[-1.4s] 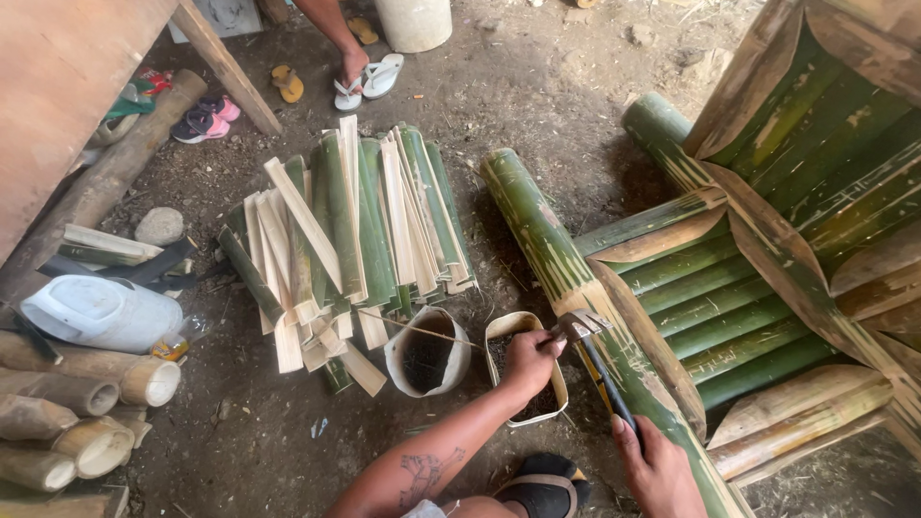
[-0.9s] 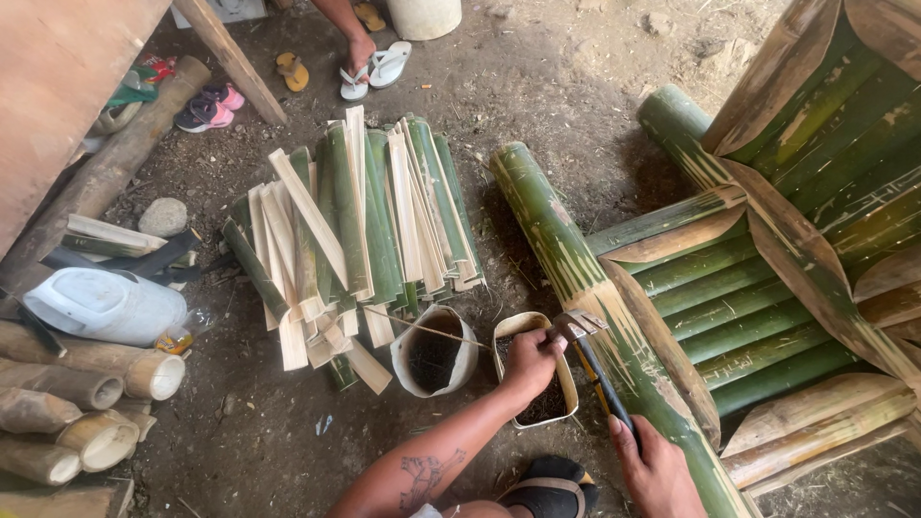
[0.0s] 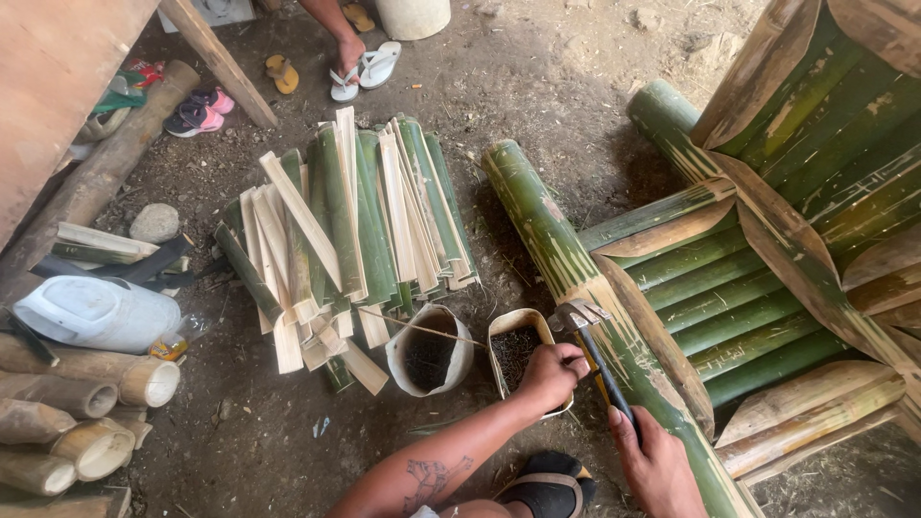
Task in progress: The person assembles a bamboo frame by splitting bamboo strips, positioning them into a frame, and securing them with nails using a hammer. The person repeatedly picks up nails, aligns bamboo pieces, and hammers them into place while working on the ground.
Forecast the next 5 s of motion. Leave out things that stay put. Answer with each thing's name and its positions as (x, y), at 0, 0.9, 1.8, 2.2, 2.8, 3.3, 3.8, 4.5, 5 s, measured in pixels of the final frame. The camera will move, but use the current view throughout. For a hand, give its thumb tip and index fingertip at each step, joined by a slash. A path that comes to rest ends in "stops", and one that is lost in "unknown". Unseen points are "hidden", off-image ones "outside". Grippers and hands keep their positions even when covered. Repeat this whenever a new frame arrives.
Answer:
claw hammer with yellow and black handle: (603, 368) (696, 382) outside outside outside outside outside (792, 496) (679, 358)
small dark nail: (571, 358) hidden (759, 504) outside outside hidden hidden hidden hidden
left hand: (585, 364)/(590, 368) (643, 417)/(641, 422) outside outside outside outside outside (646, 371)/(660, 377) (441, 282)/(439, 275)
right hand: (616, 410)/(621, 429) (694, 435)/(691, 459) outside outside outside outside outside outside (543, 381)/(546, 357)

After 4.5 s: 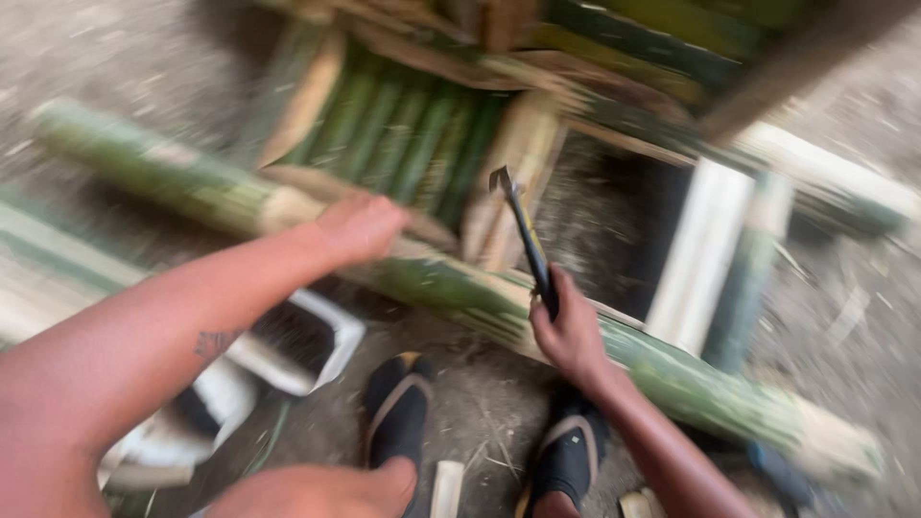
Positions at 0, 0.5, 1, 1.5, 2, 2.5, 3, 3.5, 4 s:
claw hammer with yellow and black handle: (530, 245) (390, 207) stops
split bamboo slat: outside outside outside outside (217, 181) (670, 270) (672, 269) (667, 255) (667, 257)
left hand: (382, 238)/(399, 232) (131, 324)/(124, 318) (84, 333)/(90, 325) (79, 327)/(71, 334) (260, 267)/(273, 279) (562, 237)/(546, 249) (639, 231)/(640, 248) (650, 234)/(641, 237) (634, 309)/(661, 303)
right hand: (535, 300)/(552, 261) (286, 338)/(277, 311) (155, 341)/(165, 334) (153, 338)/(165, 336) (291, 215)/(220, 179) (662, 279)/(653, 294) (646, 314)/(659, 296) (596, 360)/(644, 329) (591, 363)/(633, 332)

